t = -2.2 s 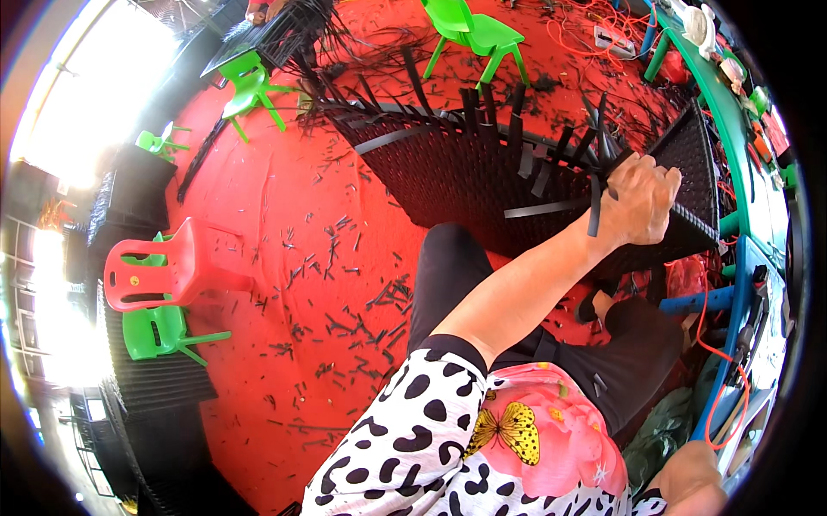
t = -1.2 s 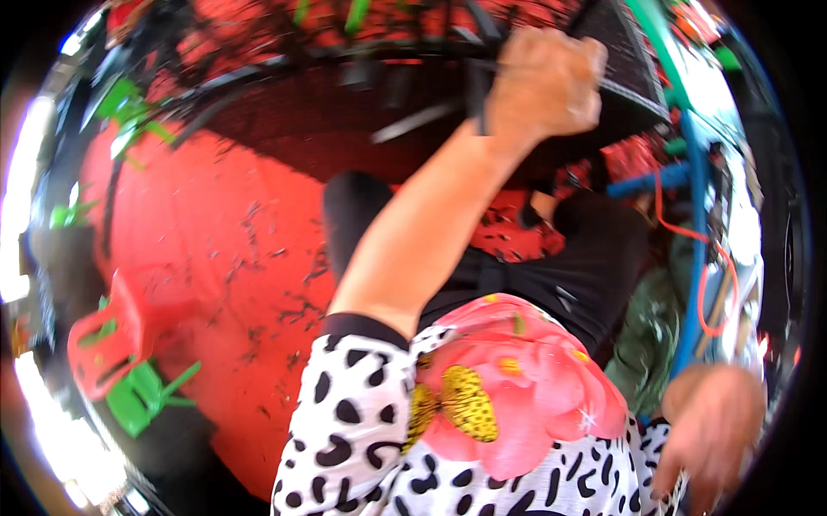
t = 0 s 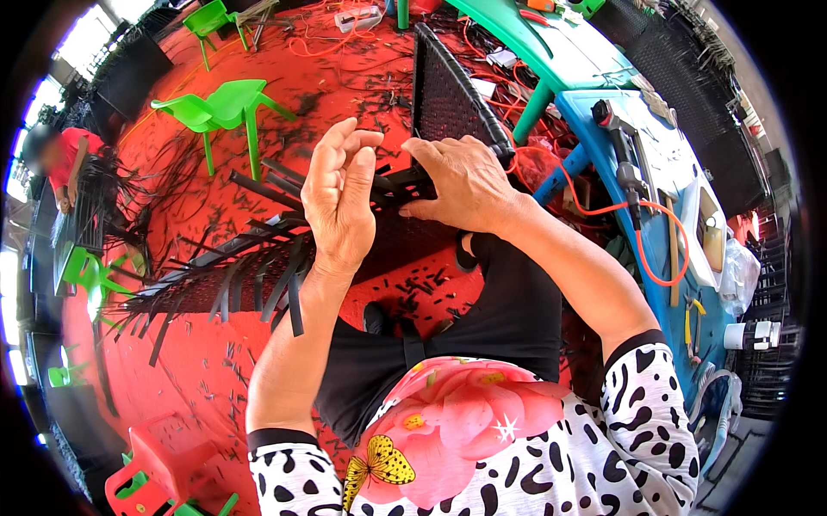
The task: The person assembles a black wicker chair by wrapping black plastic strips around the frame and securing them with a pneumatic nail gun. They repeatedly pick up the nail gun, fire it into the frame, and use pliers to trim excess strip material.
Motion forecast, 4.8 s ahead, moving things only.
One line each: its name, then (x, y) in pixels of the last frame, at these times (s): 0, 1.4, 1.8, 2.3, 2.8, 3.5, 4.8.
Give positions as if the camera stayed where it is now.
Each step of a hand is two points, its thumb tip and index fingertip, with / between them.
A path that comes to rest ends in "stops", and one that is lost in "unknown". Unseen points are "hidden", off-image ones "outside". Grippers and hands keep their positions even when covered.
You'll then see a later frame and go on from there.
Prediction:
black wicker chair frame: (394, 219) (435, 226) (445, 236) (446, 234) (456, 230) (447, 225) (447, 230)
left hand: (365, 150)/(355, 118) (433, 244)/(430, 227) (440, 262)/(432, 248) (428, 248)/(425, 227) (424, 248)/(434, 225) (421, 247)/(434, 225) (403, 247)/(431, 223)
right hand: (408, 204)/(414, 154) (456, 247)/(457, 258) (440, 226)/(472, 242) (402, 192)/(434, 192) (413, 201)/(404, 178) (435, 212)/(422, 206) (424, 218)/(409, 216)

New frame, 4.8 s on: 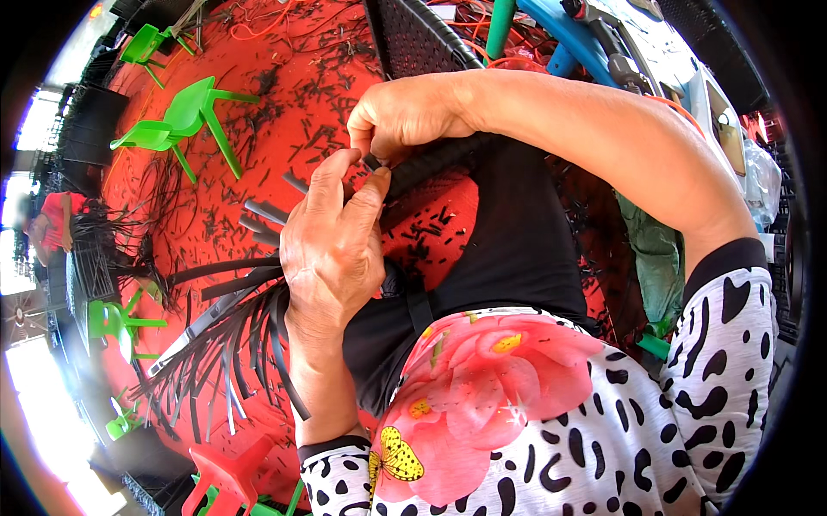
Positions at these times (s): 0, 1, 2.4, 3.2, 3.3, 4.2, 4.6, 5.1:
black wicker chair frame: (407, 170) (380, 183) (409, 174) (371, 125) (378, 117) (381, 130) (377, 134) (292, 220)
gray pneumatic nail gun: (614, 45) (614, 45) (614, 45) (614, 45) (614, 45) (624, 17) hidden hidden
left hand: (356, 205)/(378, 169) (361, 196)/(360, 160) (389, 204)/(379, 181) (316, 130)/(305, 117) (318, 136)/(308, 120) (319, 138)/(308, 118) (345, 128)/(332, 112) (341, 119)/(329, 79)
right hand: (378, 164)/(362, 166) (411, 207)/(405, 197) (466, 115)/(487, 54) (376, 37)/(381, 21) (429, 20)/(436, 6) (603, 22)/(620, 3) unknown

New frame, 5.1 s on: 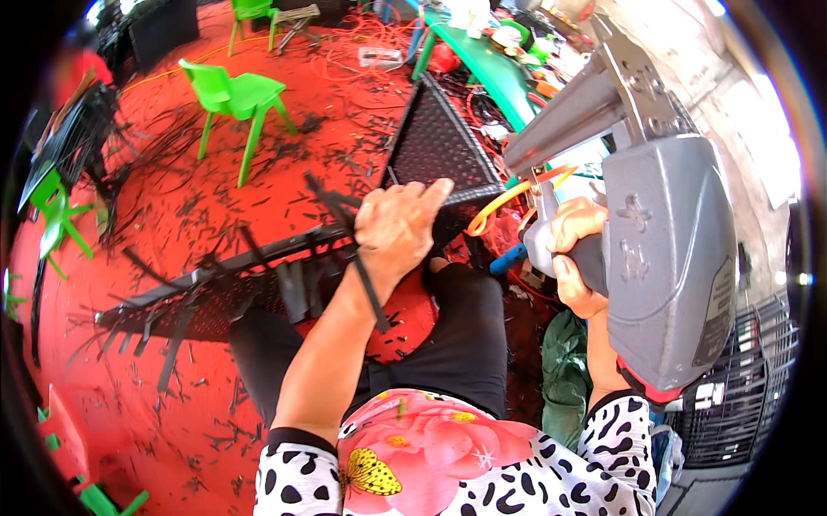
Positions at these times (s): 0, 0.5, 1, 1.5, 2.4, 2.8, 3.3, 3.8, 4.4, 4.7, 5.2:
black wicker chair frame: (342, 252) (319, 269) (332, 266) (373, 278) (304, 275) (306, 277) (303, 277) (391, 267) (431, 221) (428, 204) (428, 208)
gray pneumatic nail gun: (633, 232) (467, 116) (573, 220) (519, 233) (500, 222) (499, 224) (498, 224) (517, 226) (565, 211) (559, 196) (561, 183)
left hand: (416, 207)/(438, 181) (430, 217)/(439, 204) (415, 205)/(419, 162) (399, 210)/(413, 155) (403, 208)/(412, 161) (405, 208)/(415, 161) (406, 209)/(414, 163) (400, 215)/(405, 157) (394, 215)/(403, 156) (376, 217)/(382, 157) (373, 213)/(383, 159)
right hand: (546, 252)/(556, 243) (447, 183)/(448, 166) (574, 285)/(566, 264) (520, 283)/(508, 263) (514, 262)/(504, 251) (520, 260)/(511, 257) (517, 255)/(512, 258) (520, 244)/(515, 250) (556, 221)/(577, 198) (549, 207)/(561, 197) (521, 184)/(529, 166)

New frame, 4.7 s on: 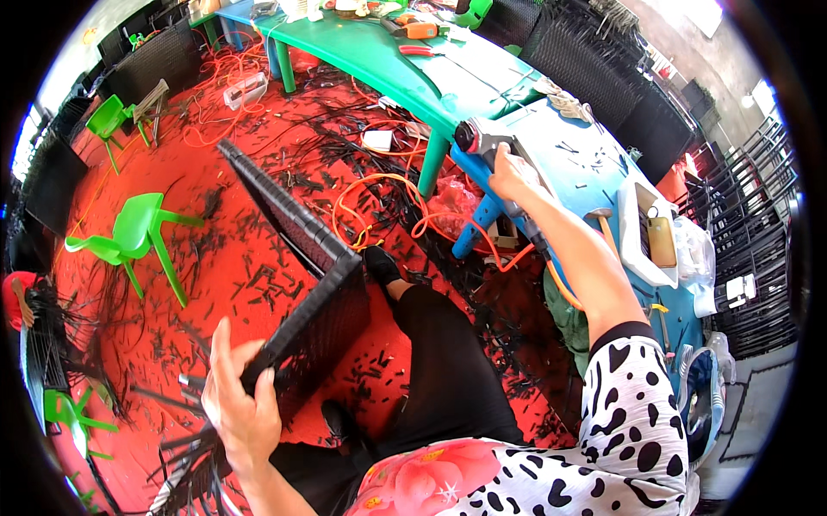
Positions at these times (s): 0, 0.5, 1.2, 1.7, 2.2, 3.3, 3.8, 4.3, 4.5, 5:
black wicker chair frame: (310, 329) (312, 334) (323, 359) (321, 364) (300, 393) (304, 376) (320, 374) (314, 370) (306, 347) (344, 367)
gray pneumatic nail gun: (501, 161) (495, 139) stops
yellow-handled pliers: (660, 320) (660, 320) (660, 320) (649, 325) (619, 302) (453, 321) (653, 327) stops
left hand: (265, 379)/(222, 325) (258, 381)/(225, 326) (246, 351)/(217, 299) (248, 362)/(216, 309) (267, 370)/(234, 323) (269, 358)/(239, 320) (272, 344)/(251, 326) (275, 343)/(256, 325) (279, 353)/(255, 325) (298, 374)/(277, 355)
right hand: (495, 178)/(505, 157) (443, 177)/(443, 148) (606, 330)/(620, 314) (639, 329)/(653, 303) (632, 289)/(610, 272) (456, 330)/(465, 302) (632, 318)/(652, 304) (422, 414)/(413, 395) (386, 430)/(387, 424) (380, 426)/(378, 425)

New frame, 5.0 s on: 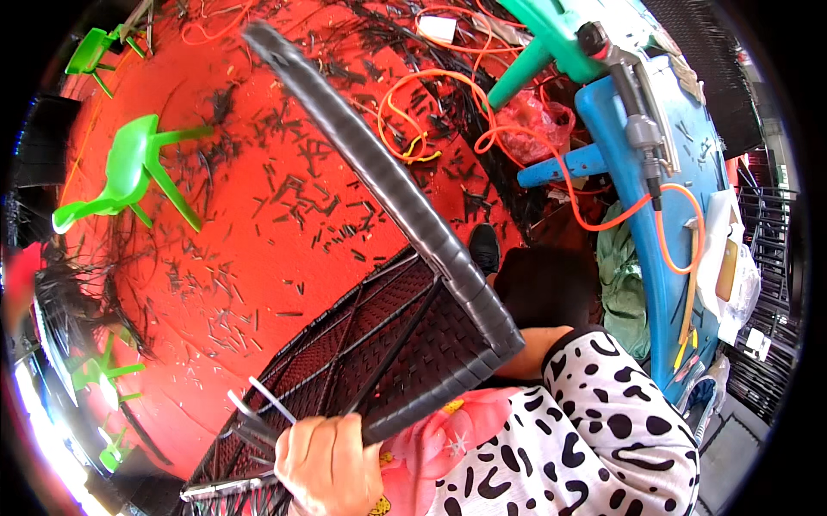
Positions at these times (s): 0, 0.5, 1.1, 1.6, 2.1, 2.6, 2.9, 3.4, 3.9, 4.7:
black wicker chair frame: (401, 335) (377, 297) (342, 264) (312, 275) (301, 339) (326, 338) (339, 315) (338, 318) (357, 316) (348, 301)
left hand: (383, 433)/(356, 416) (340, 392)/(339, 387) (368, 337)/(353, 332) (267, 334)/(191, 339) (283, 334)/(264, 327) (352, 341)/(343, 323) (362, 338)/(346, 325) (361, 338)/(338, 330) (342, 338)/(341, 320) (324, 326)/(324, 303)
right hand: (421, 375)/(418, 370) (412, 301)/(405, 296) (424, 285)/(399, 261) (374, 257)/(345, 225) (327, 337)/(325, 336) (374, 373)/(380, 370) (385, 391)/(396, 387) (267, 311)/(317, 308) (295, 242)/(307, 222) (305, 205)/(302, 205)

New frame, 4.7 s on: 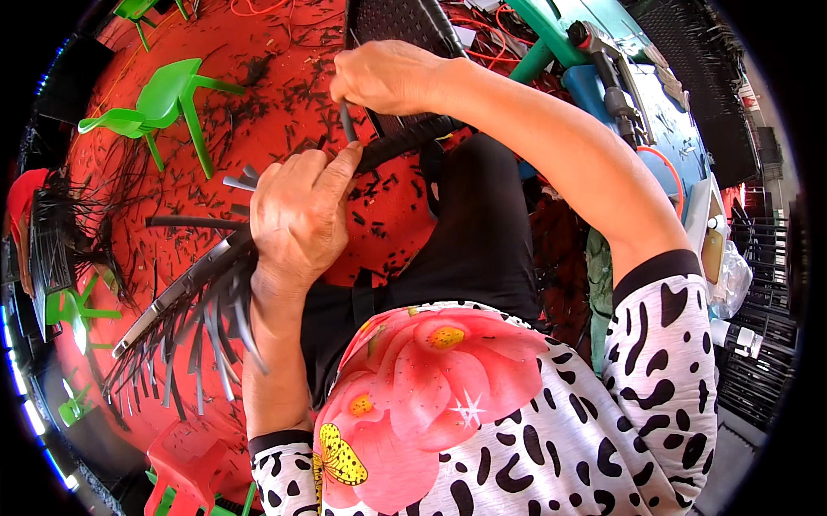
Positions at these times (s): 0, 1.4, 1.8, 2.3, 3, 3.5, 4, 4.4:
black wicker chair frame: (375, 152) (361, 147) (361, 143) (364, 165) (362, 139) (394, 88) (389, 100) (380, 123)
gray pneumatic nail gun: (607, 80) (607, 80) (607, 80) (607, 80) (607, 80) (609, 67) (625, 81) (627, 117)
left hand: (344, 182)/(357, 143) (336, 167)/(350, 143) (339, 169)/(349, 139) (358, 189)/(346, 170) (343, 164)/(340, 133) (349, 116)/(341, 89) (374, 128)/(368, 100) (380, 145)/(371, 127)
right hand: (349, 96)/(345, 100) (365, 178)/(367, 170) (396, 181)/(403, 189) (327, 121)/(344, 126) (331, 82)/(348, 73) (589, 81)/(626, 72) (620, 103)/(629, 83) (612, 196)/(614, 187)

